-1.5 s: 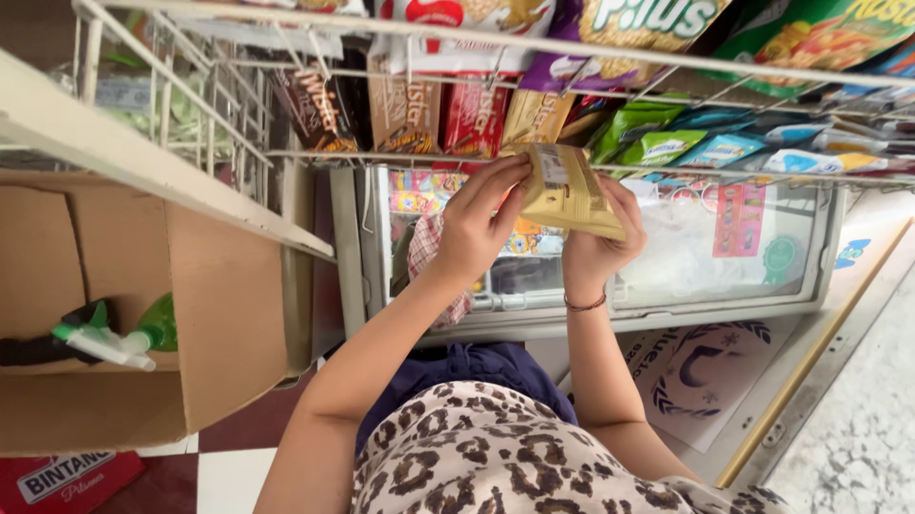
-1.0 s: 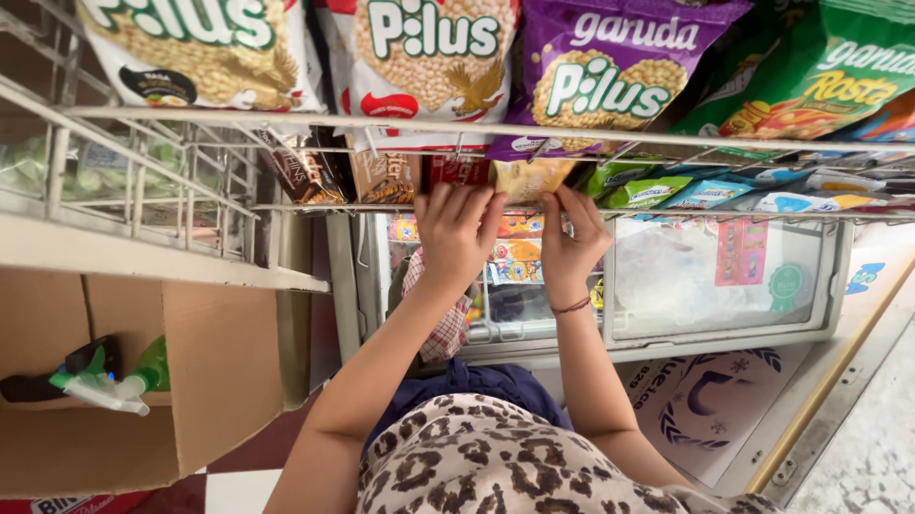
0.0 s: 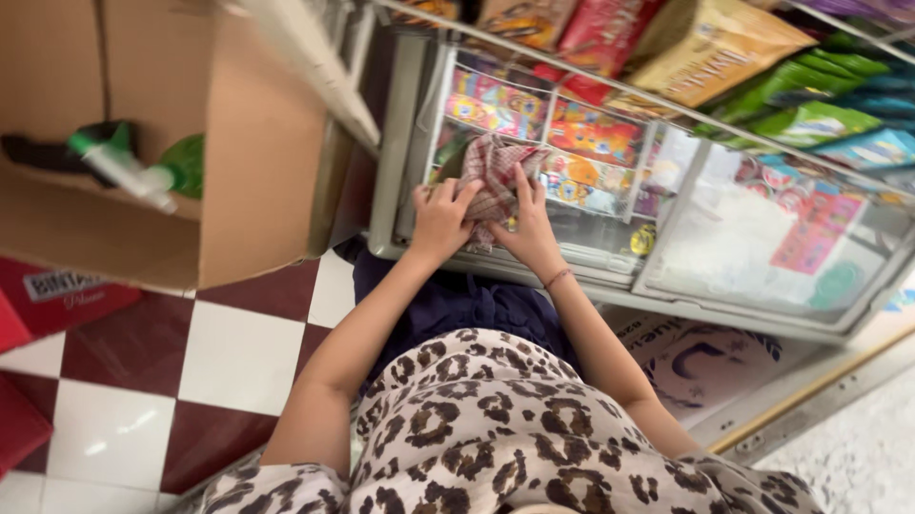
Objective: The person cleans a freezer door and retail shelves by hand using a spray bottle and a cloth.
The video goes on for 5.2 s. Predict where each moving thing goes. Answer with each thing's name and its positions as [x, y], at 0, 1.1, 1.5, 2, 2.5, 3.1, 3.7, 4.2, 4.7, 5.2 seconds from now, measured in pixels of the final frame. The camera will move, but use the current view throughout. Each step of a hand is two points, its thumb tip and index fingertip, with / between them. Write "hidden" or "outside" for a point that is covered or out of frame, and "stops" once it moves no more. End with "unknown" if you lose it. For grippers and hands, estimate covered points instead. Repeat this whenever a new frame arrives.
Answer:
red and white checked cloth: [496, 174] [240, 156] [142, 82] [149, 106] [111, 131] stops
olive green cloth: [452, 157] [189, 186] [208, 105] [160, 91] [160, 119] stops
green spray bottle: [160, 171] [160, 171] [156, 149] outside [195, 271] [448, 263] [507, 287] [482, 269] [642, 287] [739, 315]
left hand: [473, 215]/[483, 180] [41, 220]/[10, 192] [171, 173]/[93, 102] outside [161, 306]/[144, 214] [489, 212]/[476, 206] [566, 247]/[546, 241] [541, 231]/[523, 222] [729, 273]/[699, 261] [833, 314]/[814, 302]
right hand: [489, 226]/[520, 163] [288, 187]/[318, 137] [155, 113]/[131, 66] [89, 96]/[68, 43] [228, 268]/[233, 213] [431, 284]/[462, 230] [491, 302]/[524, 256] [461, 288]/[499, 238] [627, 292]/[661, 264] [725, 315]/[761, 298]

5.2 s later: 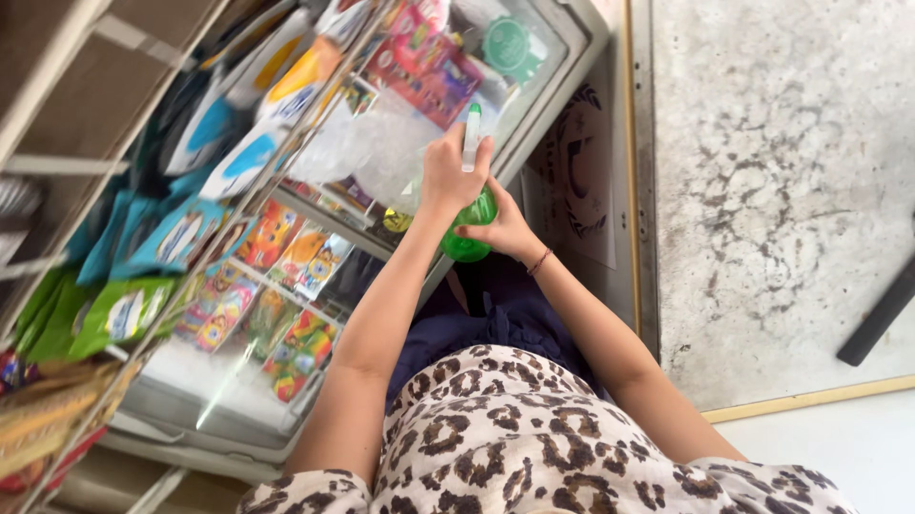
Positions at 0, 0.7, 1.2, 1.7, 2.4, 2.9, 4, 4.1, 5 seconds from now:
green spray bottle: [469, 211] [459, 234] [668, 189] [741, 235] [724, 227] stops
left hand: [490, 139]/[477, 142] [471, 167]/[458, 166] [682, 221]/[719, 188] [769, 251]/[804, 237] [467, 270]/[468, 246] outside outside outside outside
right hand: [458, 233]/[470, 168] [452, 262]/[452, 198] [662, 204]/[669, 180] [708, 227]/[748, 242] [528, 251]/[567, 247] [250, 482]/[230, 477] outside outside outside

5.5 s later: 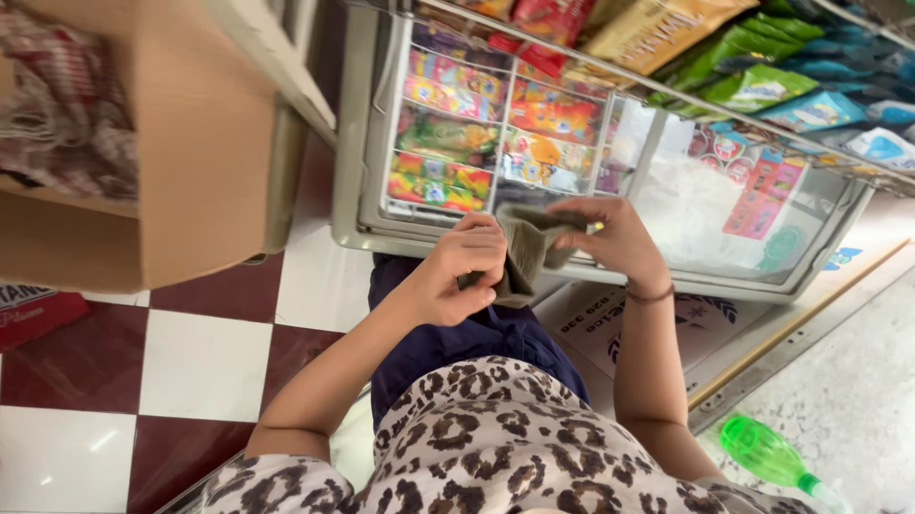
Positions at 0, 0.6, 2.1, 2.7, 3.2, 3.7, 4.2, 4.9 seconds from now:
olive green cloth: [526, 250] [514, 255] [545, 268] [528, 283] [467, 172] [437, 101] [427, 171] [415, 165]
left hand: [493, 295]/[465, 278] [507, 250]/[517, 236] [480, 275]/[488, 261] [461, 265]/[465, 252] [465, 196]/[462, 161] [446, 93]/[447, 46] [425, 186]/[425, 148] [413, 185]/[413, 140]
right hand: [552, 247]/[550, 218] [514, 243]/[490, 243] [561, 265]/[573, 229] [556, 249]/[568, 250] [470, 214]/[467, 177] [444, 127]/[450, 82] [427, 214]/[431, 176] [410, 201]/[420, 160]

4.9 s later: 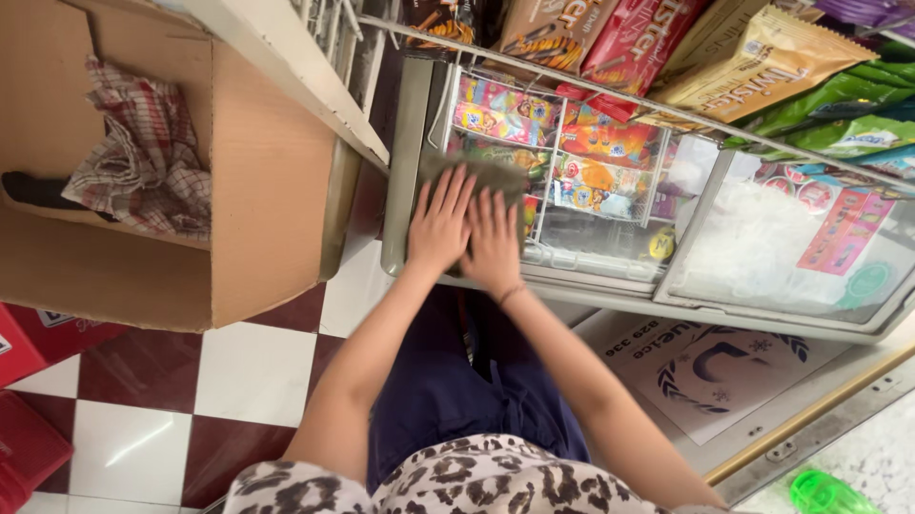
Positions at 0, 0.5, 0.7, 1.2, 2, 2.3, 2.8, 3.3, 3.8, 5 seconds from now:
olive green cloth: [472, 207] [456, 183] [438, 120] [431, 175] [471, 198] [509, 146] [539, 226] [560, 184] [600, 187] [656, 204]
left hand: [467, 222]/[468, 178] [440, 196]/[440, 157] [437, 135]/[433, 90] [429, 182]/[425, 149] [482, 218]/[485, 180] [532, 143]/[538, 93] [547, 244]/[558, 210] [576, 186]/[583, 150] [612, 196]/[622, 158] [683, 212]/[699, 181]
right hand: [463, 237]/[474, 197] [440, 215]/[444, 171] [420, 163]/[438, 111] [425, 210]/[429, 167] [481, 232]/[486, 195] [531, 158]/[535, 116] [547, 253]/[556, 222] [581, 195]/[594, 154] [615, 201]/[627, 163] [673, 283]/[708, 268]

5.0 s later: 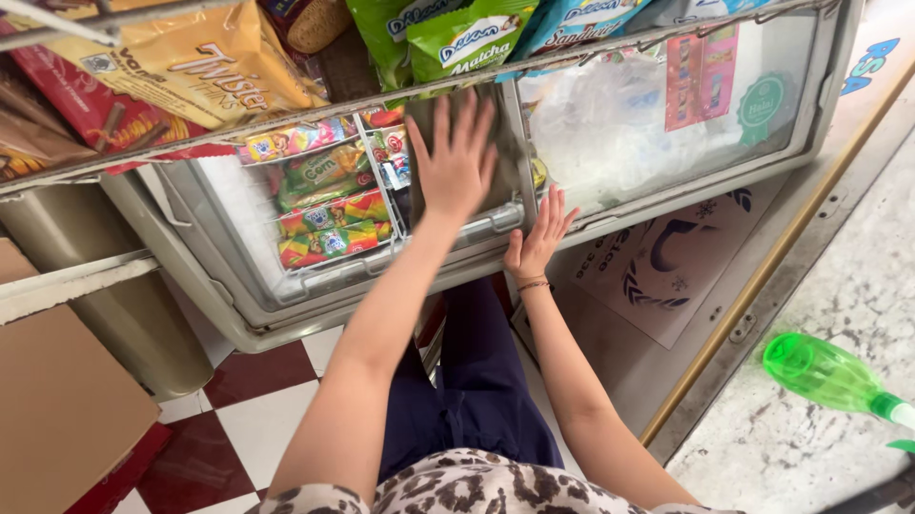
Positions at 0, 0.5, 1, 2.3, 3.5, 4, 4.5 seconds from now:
olive green cloth: [455, 154] [332, 223] [336, 217] [267, 315] [364, 289] [523, 230] [582, 208]
left hand: [491, 147]/[483, 107] [369, 215]/[337, 178] [377, 222]/[357, 187] [272, 343]/[291, 318] [383, 309]/[382, 284] [529, 249]/[536, 223] [590, 231]/[627, 208]
right hand: [519, 228]/[546, 195] [522, 222]/[545, 192] [526, 221]/[550, 191] [446, 267]/[462, 235] [427, 274]/[435, 245] [578, 247]/[610, 223] [662, 228]/[697, 209]

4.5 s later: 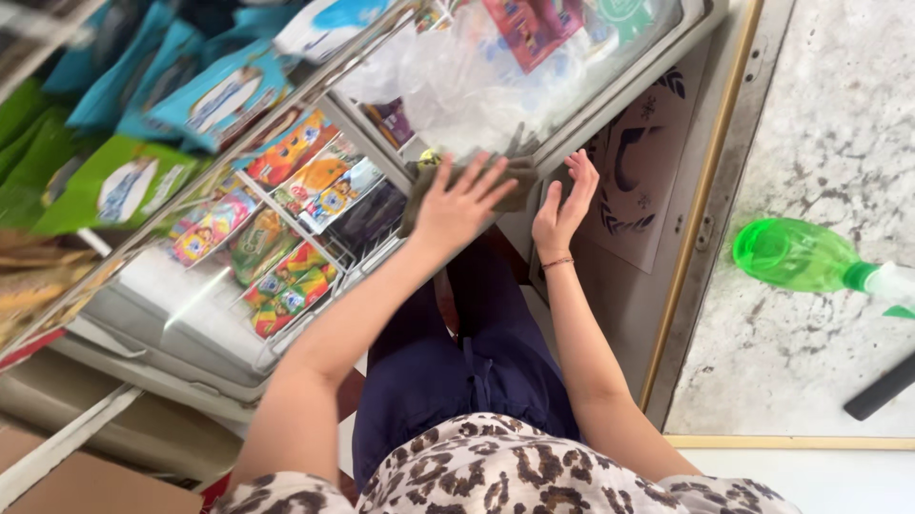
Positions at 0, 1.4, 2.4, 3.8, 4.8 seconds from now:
olive green cloth: [472, 193] outside outside [564, 142] [388, 66]
left hand: [492, 211]/[514, 175] outside outside [567, 165]/[592, 139] [402, 115]/[402, 71]
right hand: [558, 180]/[581, 149] [621, 107]/[648, 81] [632, 107]/[646, 82] [637, 145]/[644, 123] [604, 146]/[608, 120]

